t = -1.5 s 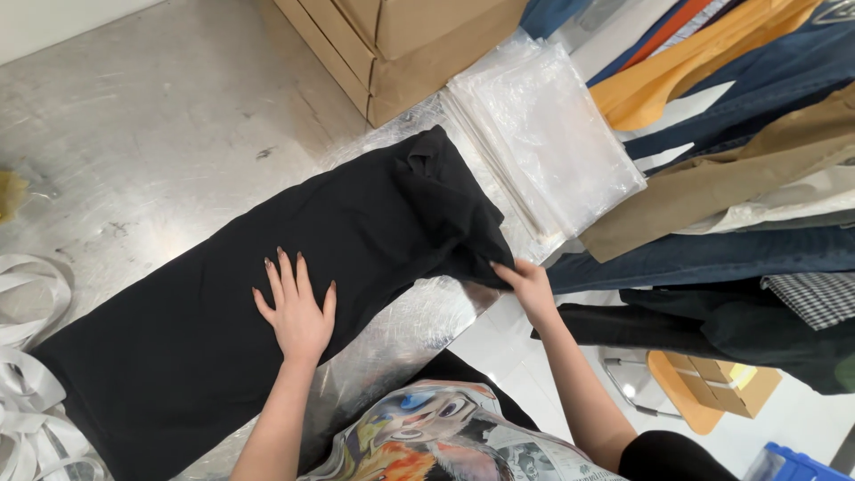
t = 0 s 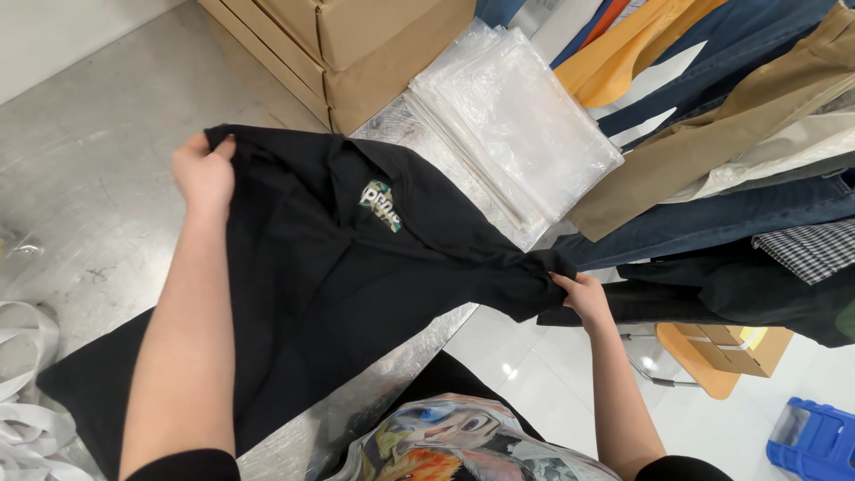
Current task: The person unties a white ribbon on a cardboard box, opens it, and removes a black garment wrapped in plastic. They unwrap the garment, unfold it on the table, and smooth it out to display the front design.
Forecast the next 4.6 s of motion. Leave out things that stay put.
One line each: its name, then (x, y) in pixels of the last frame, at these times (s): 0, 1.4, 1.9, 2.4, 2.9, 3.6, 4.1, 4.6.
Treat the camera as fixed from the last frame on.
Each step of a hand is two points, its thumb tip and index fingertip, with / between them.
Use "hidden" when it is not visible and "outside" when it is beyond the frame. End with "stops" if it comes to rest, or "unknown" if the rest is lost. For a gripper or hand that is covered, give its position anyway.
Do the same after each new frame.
black Supreme T-shirt: (314, 281) (296, 287) (283, 277) (285, 277) (285, 266) (284, 272) (290, 281) (286, 292)
left hand: (235, 142)/(230, 137) (179, 292)/(179, 295) (193, 177)/(168, 180) (328, 185)/(318, 173) (287, 149)/(277, 148) (363, 184)/(348, 153) (340, 178)/(344, 170) (316, 197)/(326, 198)
right hand: (551, 276)/(554, 276) (445, 237)/(448, 232) (449, 229)/(456, 232) (418, 234)/(432, 220) (473, 177)/(472, 181) (448, 177)/(461, 167) (448, 192)/(457, 186) (475, 198)/(468, 191)

